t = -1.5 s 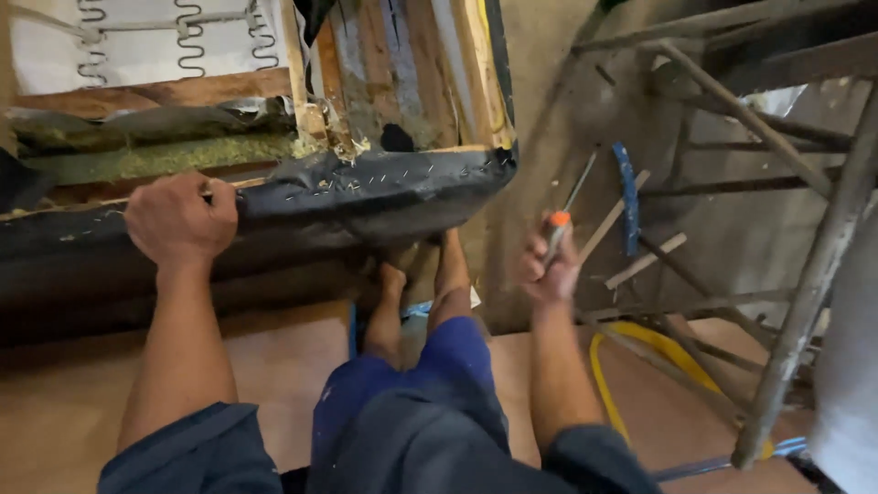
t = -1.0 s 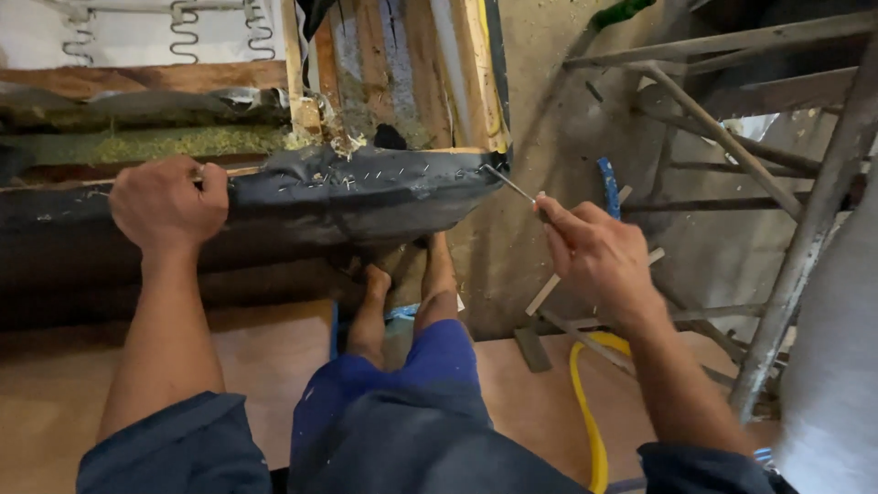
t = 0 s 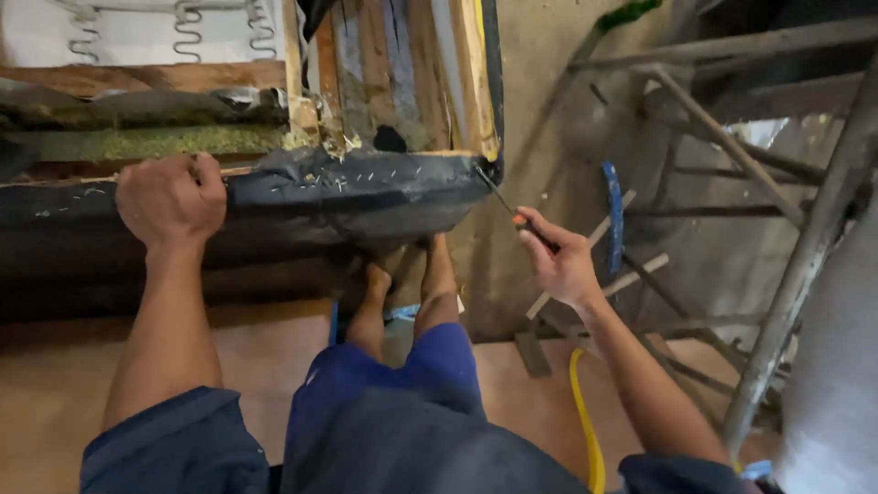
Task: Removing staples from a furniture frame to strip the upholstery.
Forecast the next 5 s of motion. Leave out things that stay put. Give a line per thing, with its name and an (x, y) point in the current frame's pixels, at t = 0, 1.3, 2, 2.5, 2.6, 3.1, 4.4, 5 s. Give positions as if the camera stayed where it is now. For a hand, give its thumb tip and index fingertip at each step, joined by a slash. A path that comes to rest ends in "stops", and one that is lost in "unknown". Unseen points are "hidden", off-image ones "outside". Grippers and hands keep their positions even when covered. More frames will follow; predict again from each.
screwdriver with orange and grey handle: (519, 220) (492, 225) (486, 213) (475, 200) (482, 208) (499, 216) (475, 233) (647, 246)
left hand: (202, 152)/(196, 199) (204, 154)/(193, 194) (207, 146)/(198, 193) (217, 153)/(198, 191) (219, 158)/(197, 200) (216, 171)/(197, 187) (207, 170)/(192, 183) (200, 169)/(190, 180)
right hand: (525, 233)/(519, 213) (507, 251)/(499, 221) (501, 239)/(489, 211) (501, 234)/(480, 201) (496, 238)/(482, 209) (510, 231)/(501, 209) (478, 258)/(479, 225) (646, 240)/(611, 241)

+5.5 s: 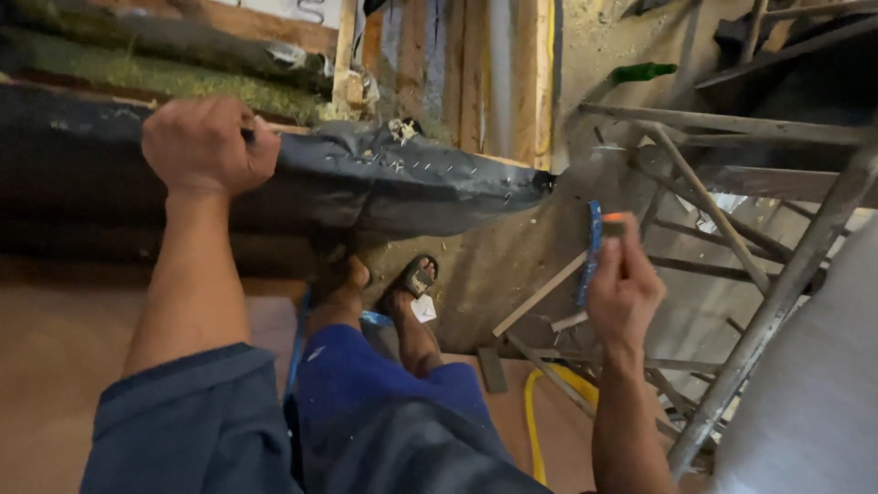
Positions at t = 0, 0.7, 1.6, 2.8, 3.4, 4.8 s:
screwdriver with orange and grey handle: (613, 220) (531, 231) (518, 234) (517, 227) (529, 217) (513, 226)
right hand: (602, 248)/(615, 218) (543, 263)/(538, 229) (532, 269)/(525, 243) (540, 251)/(531, 224) (547, 250)/(541, 218) (520, 249)/(517, 227)

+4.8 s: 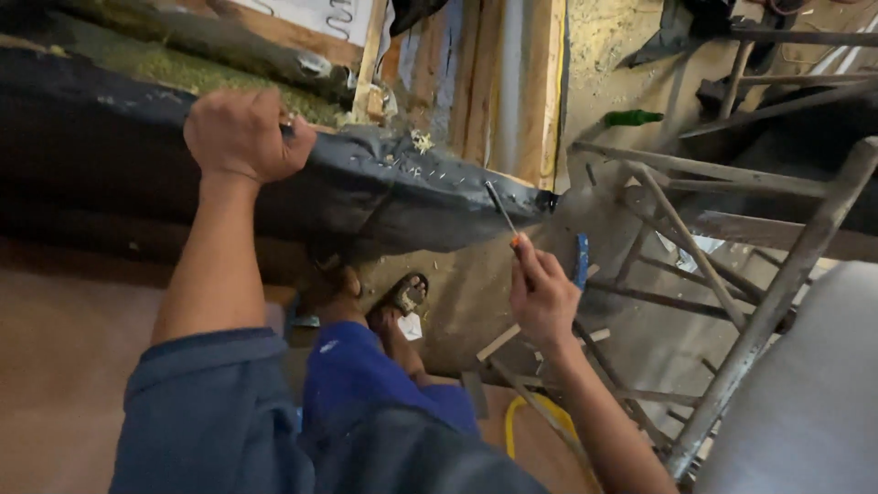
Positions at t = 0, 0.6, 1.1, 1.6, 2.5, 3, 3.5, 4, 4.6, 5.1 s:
screwdriver with orange and grey handle: (516, 237) (535, 246) (543, 237) (500, 217) (500, 202) (503, 223) (476, 231) (486, 218) (474, 232) (467, 224)
right hand: (521, 260)/(520, 238) (555, 261)/(540, 247) (552, 263)/(546, 236) (520, 254)/(501, 215) (533, 249)/(502, 203) (517, 255)/(502, 225) (486, 245)/(468, 263) (497, 243)/(488, 213) (486, 251)/(482, 228) (474, 234)/(457, 243)

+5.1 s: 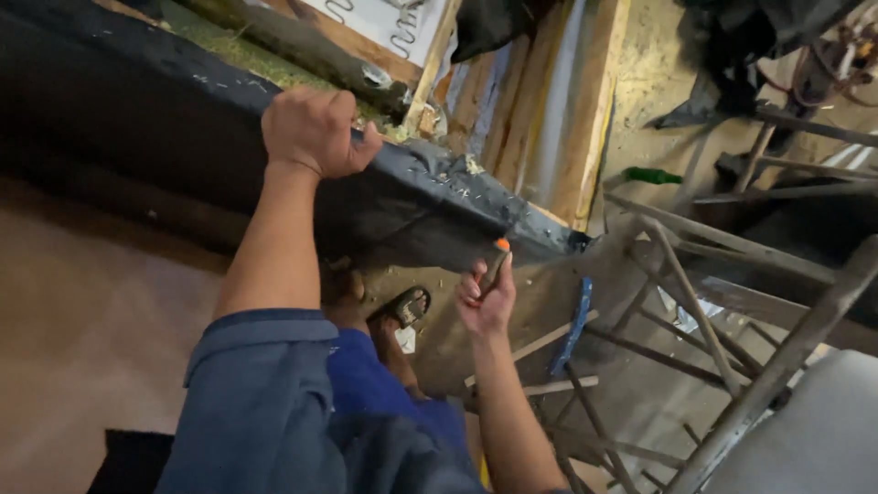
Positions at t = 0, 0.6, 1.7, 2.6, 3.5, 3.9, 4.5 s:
screwdriver with orange and grey handle: (502, 244) (524, 230) (515, 237) (507, 284) (492, 234) (486, 255) (480, 254)
right hand: (507, 255)/(489, 261) (530, 256)/(525, 229) (522, 266)/(515, 238) (512, 304)/(515, 273) (502, 281)/(495, 231) (480, 278)/(489, 246) (493, 260)/(474, 278)

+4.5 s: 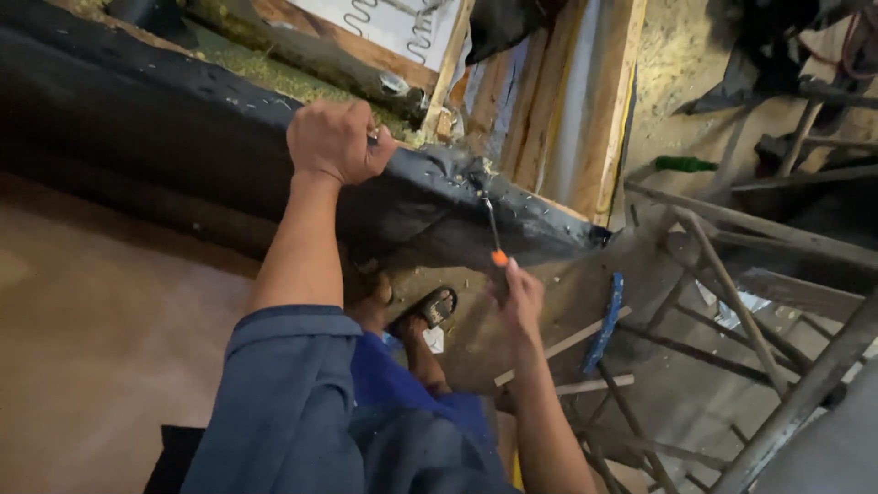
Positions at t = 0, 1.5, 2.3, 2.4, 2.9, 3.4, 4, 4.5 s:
screwdriver with orange and grey handle: (499, 255) (517, 244) (523, 226) (524, 222) (513, 218) (513, 229) (507, 238) (518, 246)
right hand: (512, 261)/(495, 279) (528, 252)/(511, 246) (531, 244)/(531, 216) (541, 245)/(530, 213) (537, 246)/(519, 209) (534, 257)/(514, 231) (507, 256)/(510, 234) (526, 270)/(533, 237)

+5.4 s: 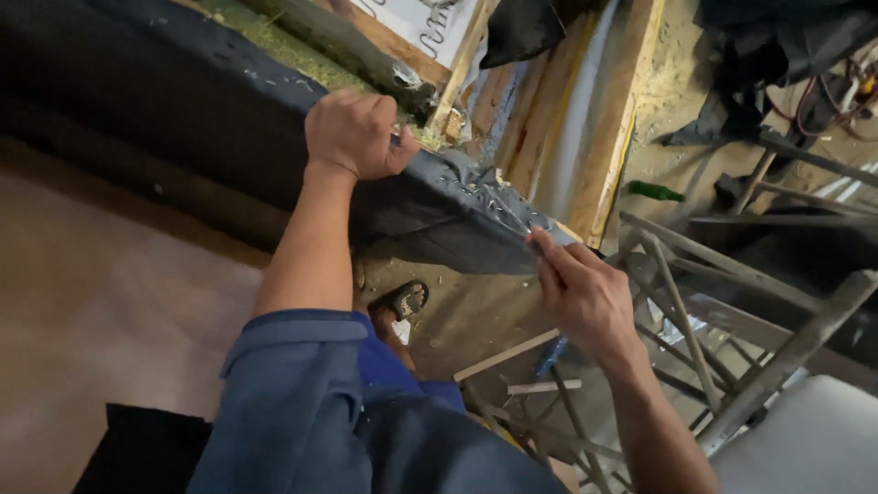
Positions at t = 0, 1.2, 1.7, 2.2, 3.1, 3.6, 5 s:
screwdriver with orange and grey handle: (531, 237) (483, 236) (496, 253) (479, 255) (473, 256) (480, 224) (521, 238)
right hand: (539, 258)/(531, 230) (482, 254)/(489, 231) (500, 279)/(501, 246) (478, 276)/(489, 245) (485, 271)/(469, 254) (489, 243)/(475, 228) (521, 243)/(515, 238)

